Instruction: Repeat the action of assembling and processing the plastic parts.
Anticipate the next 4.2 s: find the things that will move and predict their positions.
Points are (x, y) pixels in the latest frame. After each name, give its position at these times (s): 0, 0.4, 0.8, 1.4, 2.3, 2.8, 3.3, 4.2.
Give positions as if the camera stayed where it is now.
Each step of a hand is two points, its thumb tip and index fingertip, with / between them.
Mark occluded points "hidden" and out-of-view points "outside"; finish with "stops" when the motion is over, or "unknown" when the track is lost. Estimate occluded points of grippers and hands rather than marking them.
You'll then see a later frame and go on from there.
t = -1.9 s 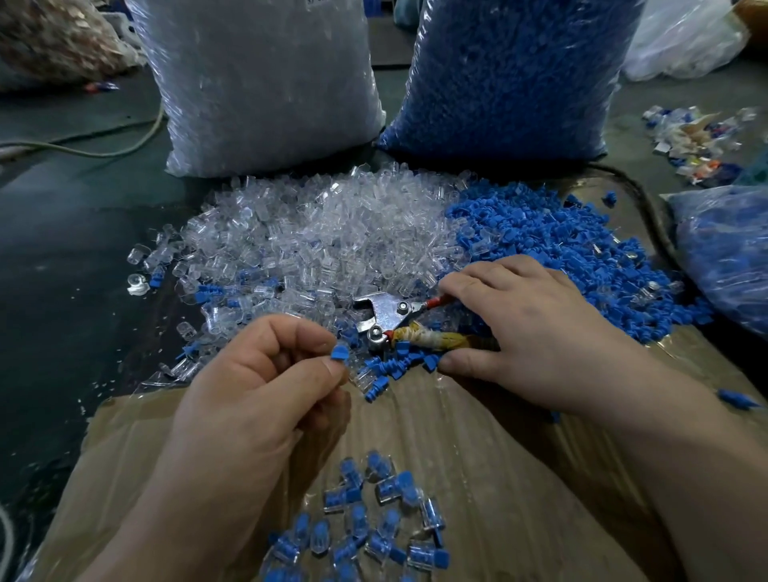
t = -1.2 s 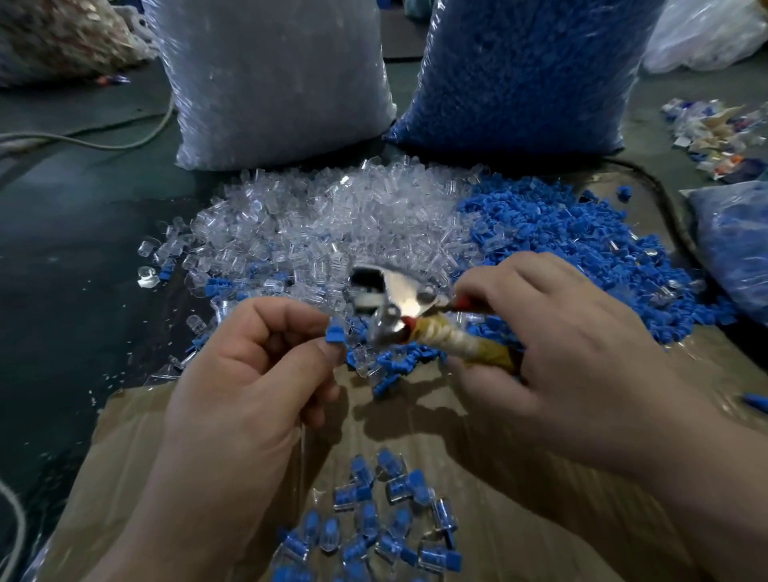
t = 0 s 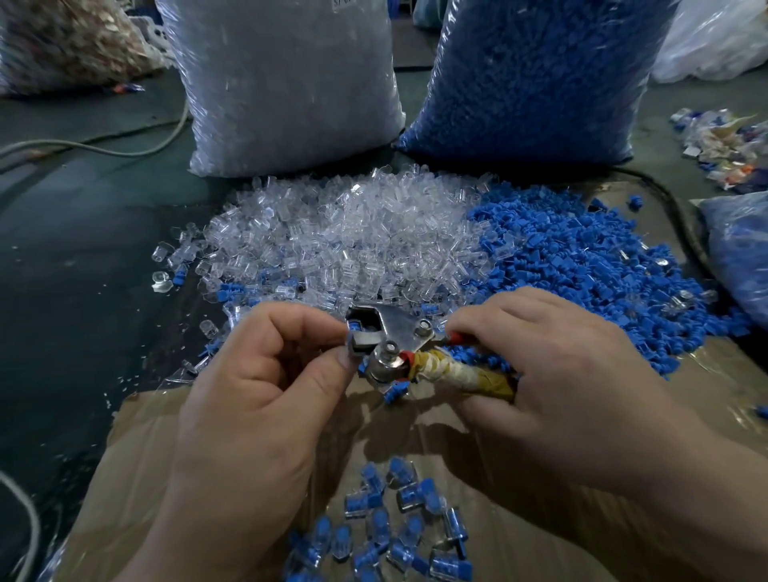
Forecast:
pliers with red and yellow handles: (442, 356) (446, 326) (446, 313) stops
assembled blue and clear plastic part: (354, 338) (372, 365) (404, 369) (406, 400) hidden hidden hidden hidden
clear plastic cap: hidden hidden hidden hidden (385, 396) (381, 398) (376, 383) (384, 369)
left hand: (352, 362)/(343, 333) (362, 376)/(365, 344) (400, 378)/(411, 358) (393, 395)/(402, 402) (391, 419)/(396, 386) (380, 415)/(395, 373) (380, 404)/(374, 381) (378, 388)/(374, 363)
right hand: (445, 396)/(440, 344) (447, 357)/(466, 294) (407, 371)/(426, 384) (415, 394)/(450, 443) (377, 388)/(399, 384) (417, 385)/(403, 376) (430, 322)/(410, 345) (430, 335)/(413, 349)

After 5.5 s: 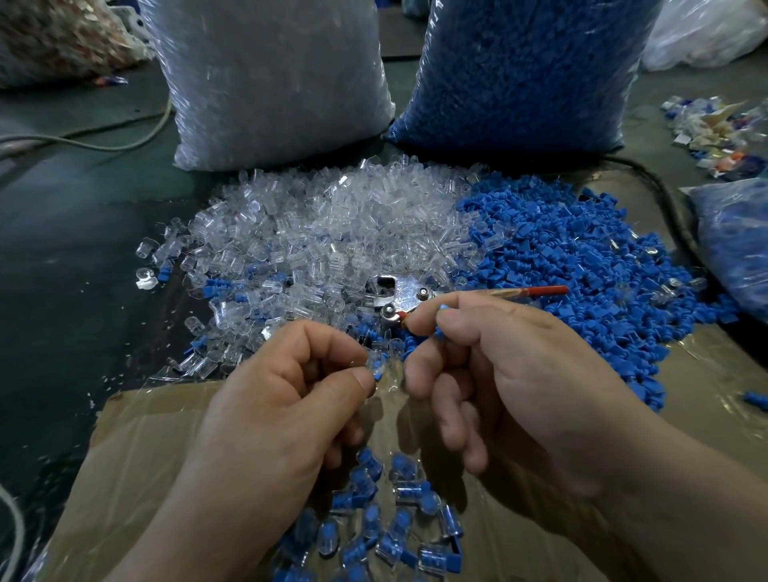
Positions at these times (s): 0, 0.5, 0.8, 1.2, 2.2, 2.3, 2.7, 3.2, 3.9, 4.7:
pliers with red and yellow handles: (422, 298) (422, 298) (422, 298) (422, 298) (432, 311) (432, 311) (448, 298) (430, 354) (435, 315) (431, 311)
clear plastic cap: (374, 362) (377, 364) (376, 367) (372, 366) (364, 366) (366, 367) (342, 347) (340, 337) (362, 377) (379, 383)
blue plastic insert: (443, 310) (408, 358) (398, 360) (381, 384) (367, 360) (369, 361) (343, 341) (340, 352) (366, 372) (384, 371)
left hand: (372, 381)/(366, 361) (374, 380)/(371, 360) (376, 389)/(375, 365) (381, 387)/(380, 369) (373, 390)/(364, 354) (373, 391)/(364, 354) (349, 369)/(334, 339) (337, 377)/(336, 347) (357, 387)/(354, 363) (367, 359)/(374, 392)
right hand: (432, 319)/(405, 333) (397, 371)/(370, 336) (393, 362)/(367, 348) (376, 386)/(371, 377) (443, 345)/(450, 274) (444, 341)/(448, 280) (471, 339)/(459, 284) (452, 395)/(429, 319) (442, 353)/(461, 288) (391, 372)/(411, 388)

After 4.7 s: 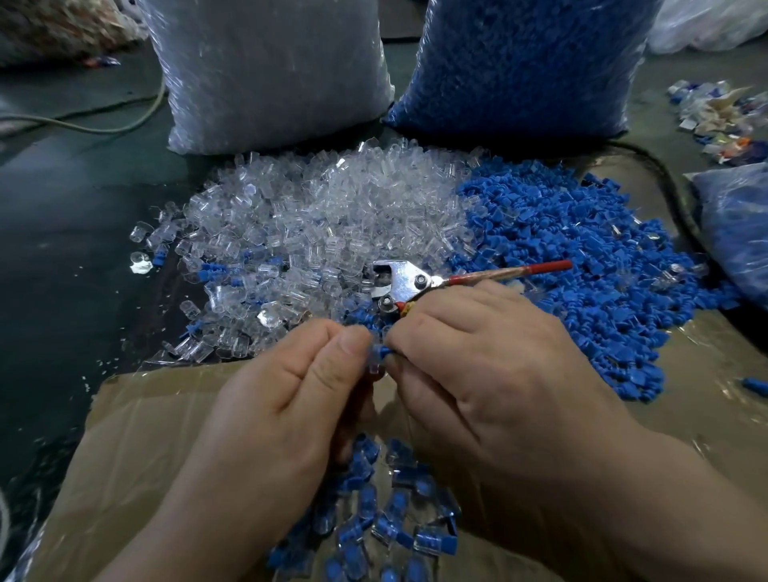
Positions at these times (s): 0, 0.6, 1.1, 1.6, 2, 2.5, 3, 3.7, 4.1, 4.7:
pliers with red and yellow handles: (426, 289) (426, 289) (426, 289) (426, 289) (426, 289) (426, 289) (426, 289) (432, 296) (442, 268) (419, 323)
clear plastic cap: (376, 364) (388, 383) hidden hidden hidden hidden hidden hidden hidden hidden
blue plastic insert: (380, 352) (392, 386) hidden hidden hidden hidden hidden hidden hidden hidden
assembled blue and clear plastic part: (443, 405) (443, 405) (418, 390) (385, 353) (395, 359) (393, 352) (384, 355) (359, 340) (354, 332) (328, 314)
left hand: (363, 338)/(370, 374) (395, 390)/(389, 390) (412, 417)/(406, 405) (364, 367)/(376, 351) (390, 384)/(383, 347) (399, 394)/(395, 337) (364, 377)/(373, 342) (378, 380)/(354, 345) (352, 355)/(350, 339) (332, 344)/(330, 314)
right hand: (388, 353)/(407, 370) (443, 387)/(482, 381) (391, 391)/(427, 371) (381, 368)/(391, 364) (400, 343)/(413, 386) (399, 336)/(409, 362) (385, 360)/(391, 368) (446, 334)/(457, 238) (458, 291)/(462, 254) (429, 367)/(423, 297)

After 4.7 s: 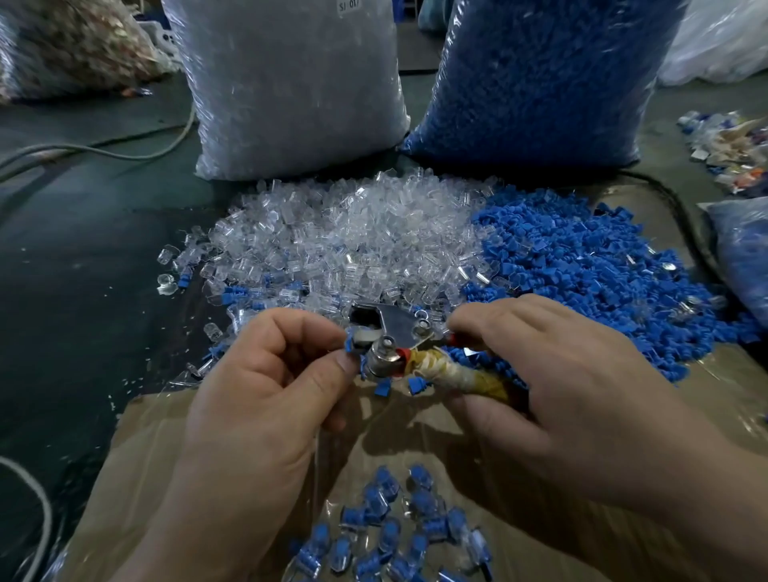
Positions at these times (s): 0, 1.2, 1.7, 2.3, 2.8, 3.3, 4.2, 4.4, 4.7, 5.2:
pliers with red and yellow handles: (439, 354) (445, 321) stops
assembled blue and clear plastic part: (350, 342) (386, 374) (394, 397) hidden hidden hidden hidden hidden hidden hidden
clear plastic cap: hidden hidden hidden hidden hidden hidden (404, 375) (379, 355) (373, 352) (389, 361)
blue plastic insert: hidden hidden hidden hidden hidden hidden hidden hidden (462, 334) (445, 348)
left hand: (354, 372)/(352, 342) (379, 381)/(377, 362) (400, 348)/(389, 401) (367, 430)/(348, 425) (388, 401)/(377, 365) (382, 405)/(376, 403) (408, 397)/(405, 368) (371, 368)/(366, 351) (373, 364)/(361, 350) (377, 382)/(382, 349)
right hand: (448, 397)/(440, 326) (416, 375)/(435, 345) (410, 400)/(421, 410) (409, 407)/(449, 396) (378, 392)/(397, 378) (391, 369)/(404, 375) (394, 403)/(378, 397) (435, 378)/(407, 358) (466, 347)/(428, 319) (463, 319)/(435, 333)

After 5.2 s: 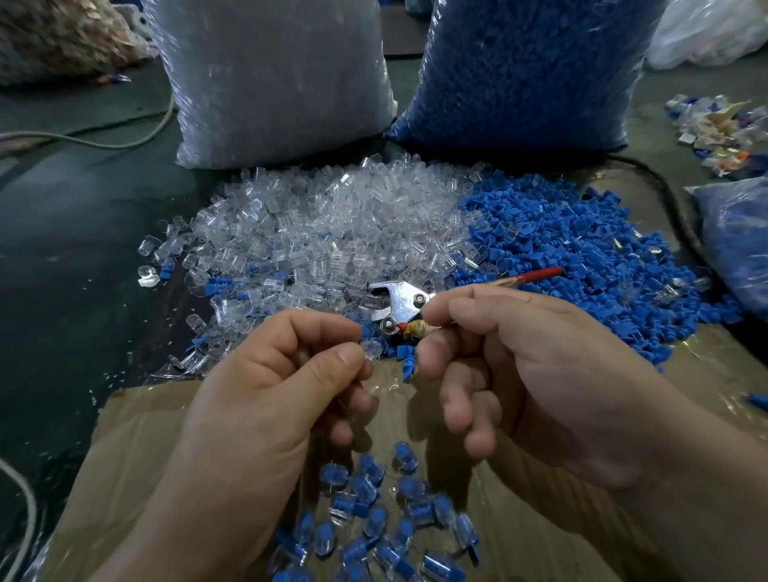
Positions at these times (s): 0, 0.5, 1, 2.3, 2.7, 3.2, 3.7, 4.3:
pliers with red and yellow handles: (418, 306) (418, 306) (418, 306) (472, 245) (423, 338) (426, 350) (437, 320) (426, 314)
clear plastic cap: (371, 349) (371, 353) (382, 362) (342, 345) (331, 324) (334, 332) (352, 370) (391, 370)
blue plastic insert: (427, 335) (409, 350) (391, 365) (344, 339) (331, 335) (334, 344) (353, 363) (397, 366)
left hand: (357, 370)/(364, 337) (366, 382)/(365, 344) (385, 387)/(384, 352) (343, 372)/(338, 343) (332, 356)/(325, 334) (332, 365)/(331, 334) (344, 375)/(348, 361) (393, 388)/(390, 354)
right hand: (446, 305)/(418, 320) (423, 337)/(388, 314) (394, 375)/(380, 363) (470, 281)/(478, 247) (436, 372)/(434, 310) (430, 386)/(425, 321) (440, 352)/(459, 296) (401, 366)/(414, 367)

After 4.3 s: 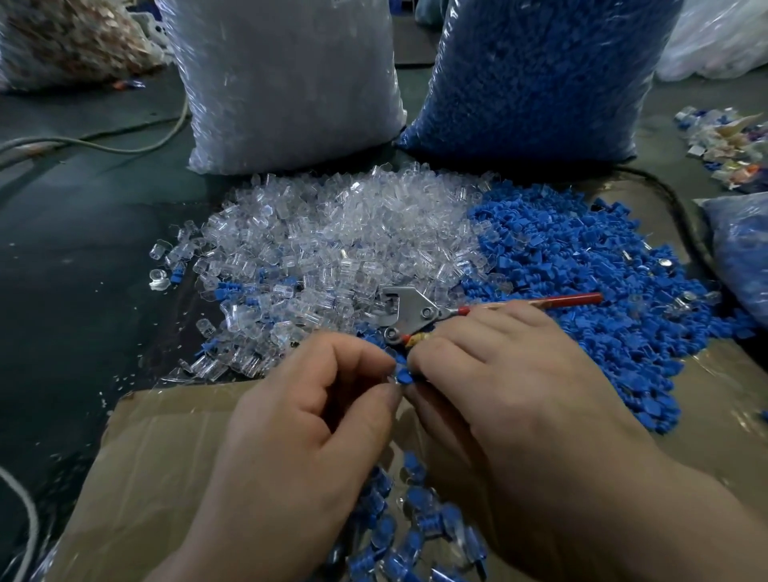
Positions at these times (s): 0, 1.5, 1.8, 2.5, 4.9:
clear plastic cap: (398, 379) (386, 443) stops
blue plastic insert: (404, 376) (389, 447) stops
left hand: (402, 399)/(398, 364) (365, 388)/(353, 349) (373, 412)/(382, 355) (355, 378)/(362, 339) unknown
right hand: (408, 376)/(421, 376) (424, 383)/(432, 388) (432, 394)/(435, 407) (381, 434)/(361, 419) unknown

